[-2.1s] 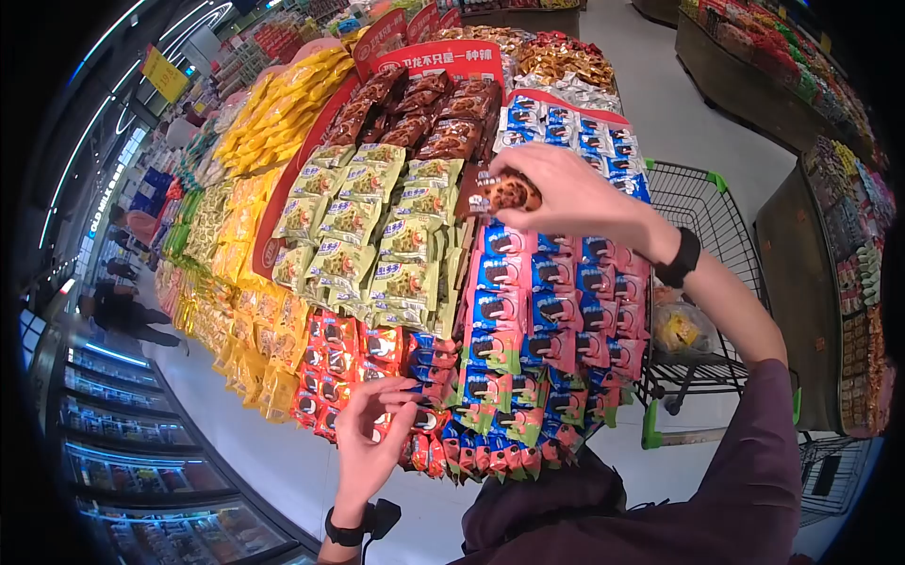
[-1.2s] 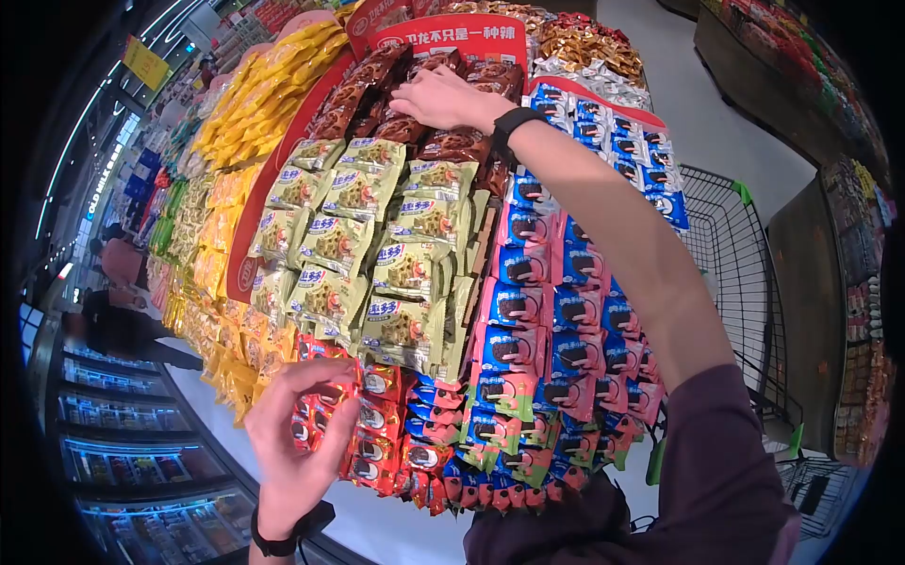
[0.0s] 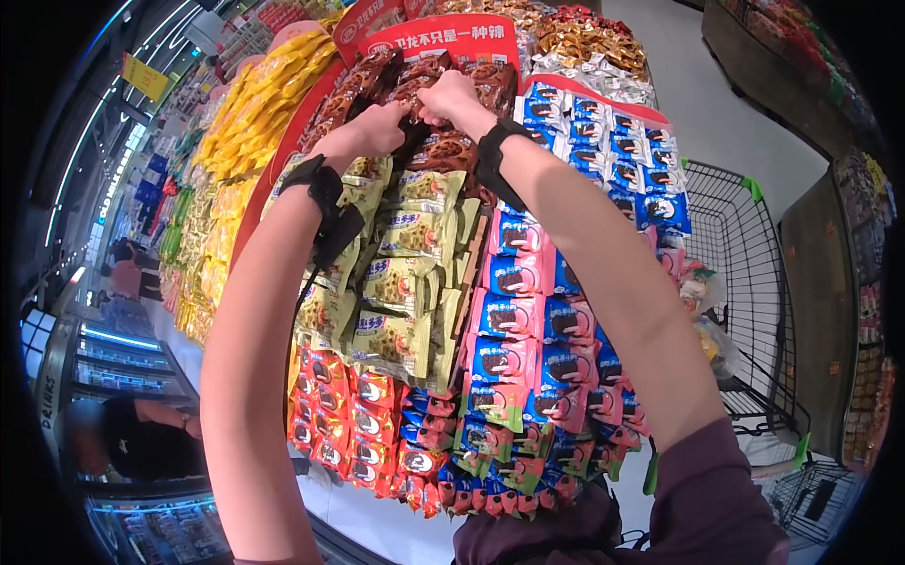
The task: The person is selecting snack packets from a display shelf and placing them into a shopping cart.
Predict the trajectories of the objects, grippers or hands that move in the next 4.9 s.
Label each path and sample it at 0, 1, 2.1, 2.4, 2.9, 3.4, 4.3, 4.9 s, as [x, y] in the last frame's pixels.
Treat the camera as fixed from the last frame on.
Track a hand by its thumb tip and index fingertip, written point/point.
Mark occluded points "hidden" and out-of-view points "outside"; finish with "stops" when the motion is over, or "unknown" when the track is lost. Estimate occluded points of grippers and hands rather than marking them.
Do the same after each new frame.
left hand: [396, 134]/[407, 110] [388, 145]/[420, 104] [389, 141]/[390, 102] [395, 144]/[401, 102] [400, 141]/[390, 125] [395, 146]/[397, 125] [420, 160]/[431, 142] [424, 166]/[448, 150]
right hand: [419, 94]/[425, 108] [430, 95]/[428, 109] [414, 112]/[424, 127] [414, 109]/[427, 126] [423, 112]/[428, 124] [426, 115]/[434, 126] [477, 142]/[484, 144] [475, 151]/[479, 147]

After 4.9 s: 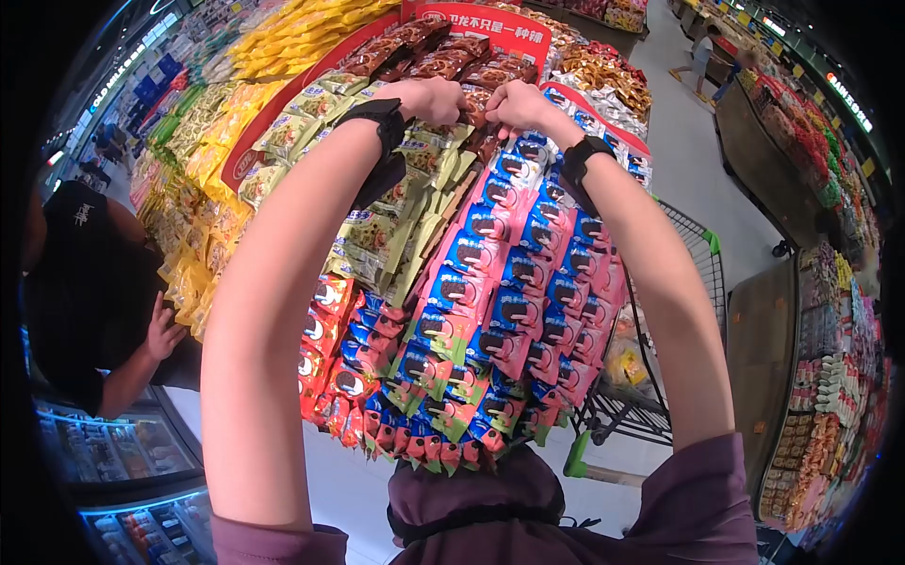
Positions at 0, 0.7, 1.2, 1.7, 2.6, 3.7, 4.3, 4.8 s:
left hand: [443, 113]/[464, 110] [452, 113]/[453, 107] [454, 125]/[451, 115] [456, 128]/[455, 121] [462, 131]/[460, 123] [483, 141]/[475, 97] [457, 123]/[447, 113] [462, 133]/[462, 111]
right hand: [487, 117]/[491, 116] [486, 108]/[487, 111] [481, 107]/[490, 104] [482, 122]/[474, 114] [472, 141]/[475, 121] unknown

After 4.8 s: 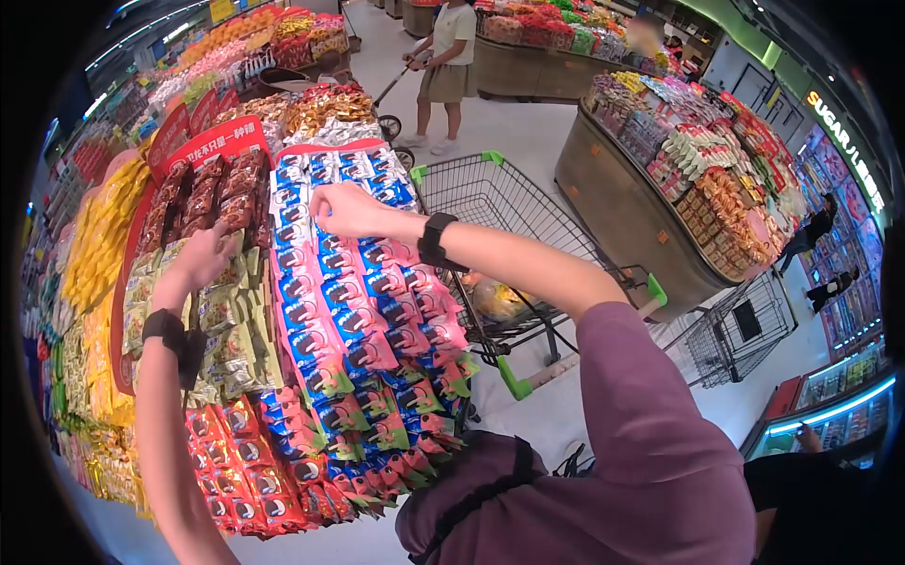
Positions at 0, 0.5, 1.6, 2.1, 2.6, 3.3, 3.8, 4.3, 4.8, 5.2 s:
left hand: [234, 239]/[226, 224] [225, 267]/[215, 262] [237, 268]/[221, 272] [236, 267]/[221, 271] [249, 232]/[237, 234] [244, 237]/[233, 237] [256, 234]/[239, 230] [239, 269]/[229, 257] [201, 272]/[191, 262] [182, 267]/[173, 267]
right hand: [324, 217]/[317, 213] [297, 244]/[292, 236] [312, 247]/[307, 238] [331, 247]/[325, 238] [357, 237]/[354, 230] [529, 106]/[519, 109] [543, 25]/[551, 22] [252, 226]/[258, 234] [270, 202]/[272, 206] [355, 204]/[353, 204]

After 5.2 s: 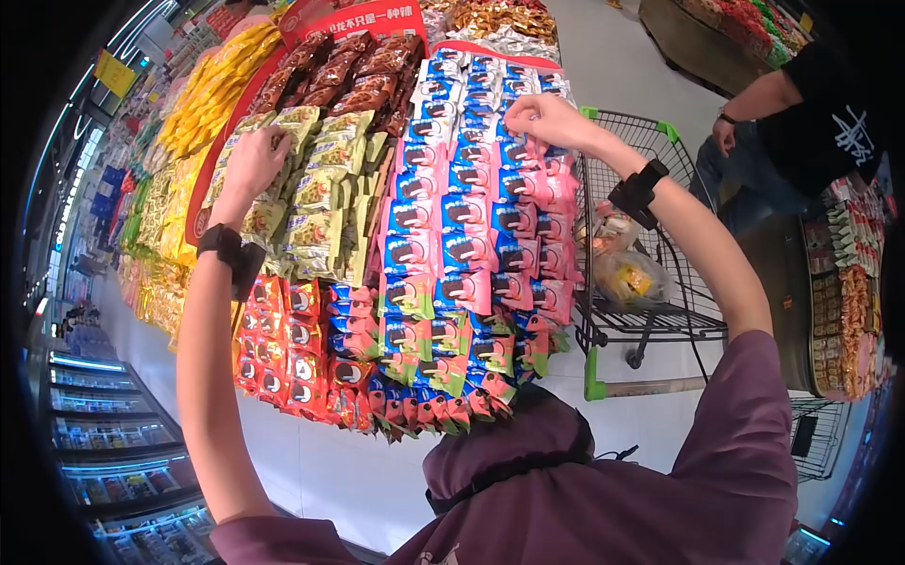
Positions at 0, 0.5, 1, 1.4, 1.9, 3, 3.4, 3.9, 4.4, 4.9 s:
pink and blue Oreo packet: [467, 213] [467, 213] [467, 213] [467, 213] [467, 213] [467, 210] [464, 211] [463, 190] [466, 203] [470, 216]
left hand: [289, 136]/[280, 134] [356, 158]/[347, 144] [438, 383]/[428, 368] [415, 291]/[408, 280] [435, 246]/[425, 233] [458, 222]/[440, 203] [453, 222]/[442, 195] [441, 190]/[433, 184] [438, 198]/[427, 184] [457, 217]/[454, 205]
right hand: [510, 124]/[508, 122] [592, 189]/[586, 184] [495, 252]/[501, 255] [484, 236]/[491, 242] [485, 245]/[483, 241] [488, 200]/[492, 204] [481, 201]/[487, 203] [484, 181]/[491, 182] [490, 192]/[496, 200] [479, 212]/[474, 204]

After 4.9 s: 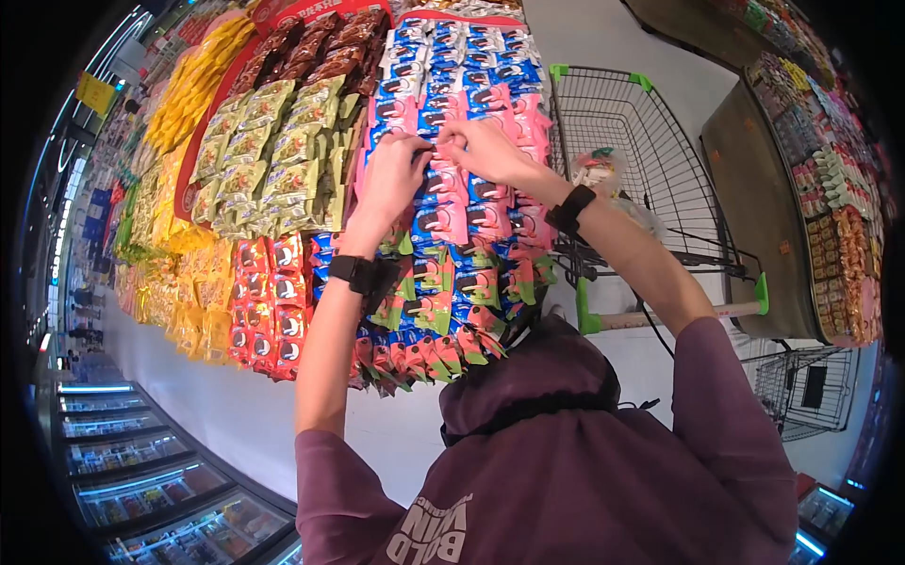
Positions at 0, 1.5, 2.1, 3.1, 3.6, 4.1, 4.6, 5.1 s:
orange snack packet: hidden [595, 178] [580, 191] [623, 163] [587, 176] [575, 189] stops
left hand: [427, 155]/[424, 145] [653, 227]/[639, 223] [648, 242]/[639, 244] [651, 241]/[634, 237] [654, 251]/[634, 247] [650, 240]/[636, 233] [654, 245]/[639, 238] [655, 245]/[638, 240]
right hand: [447, 147]/[443, 142] [605, 177]/[604, 174] [590, 195]/[585, 183] [622, 162]/[615, 161] [584, 184]/[589, 176] [625, 230]/[627, 229] [613, 234]/[618, 229] [609, 233]/[614, 224]

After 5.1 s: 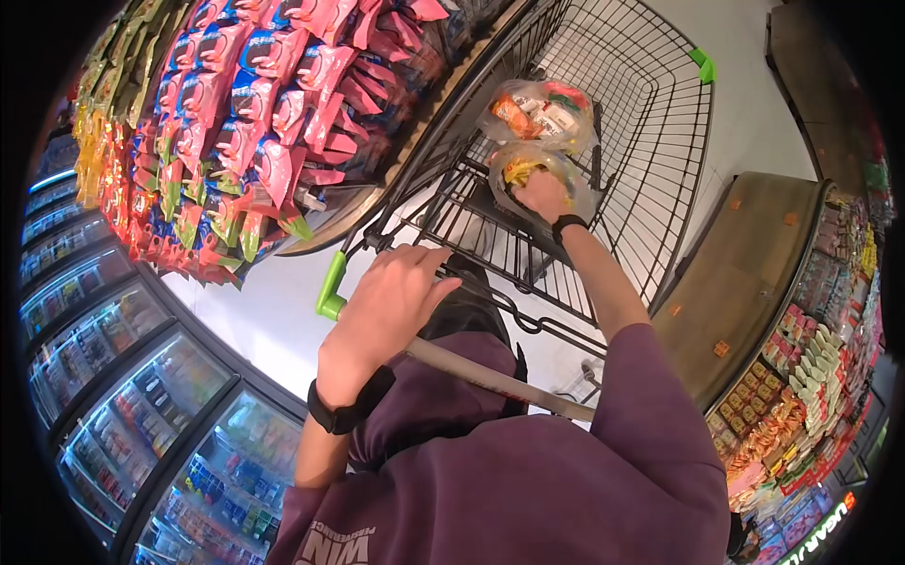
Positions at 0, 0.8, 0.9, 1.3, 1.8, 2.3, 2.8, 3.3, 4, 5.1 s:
yellow durian pastry packet: [520, 175] [250, 338] [211, 355] [149, 361] [137, 375] [103, 308] [91, 263] [66, 262] [60, 255] [64, 254]
left hand: [454, 281]/[444, 255] [246, 353]/[238, 319] [213, 362]/[204, 330] [148, 367]/[145, 350] [131, 380]/[127, 365] [92, 300]/[98, 297] [80, 254]/[86, 254] [60, 250]/[63, 253] [64, 255]/[57, 246] [61, 250]/[63, 242]
right hand: [514, 190]/[533, 183] [236, 335]/[256, 322] [186, 348]/[201, 332] [157, 379]/[163, 359] [139, 380]/[138, 362] [102, 307]/[104, 294] [93, 250]/[102, 250] [64, 251]/[70, 254] [61, 258]/[55, 254] [68, 256]/[60, 249]

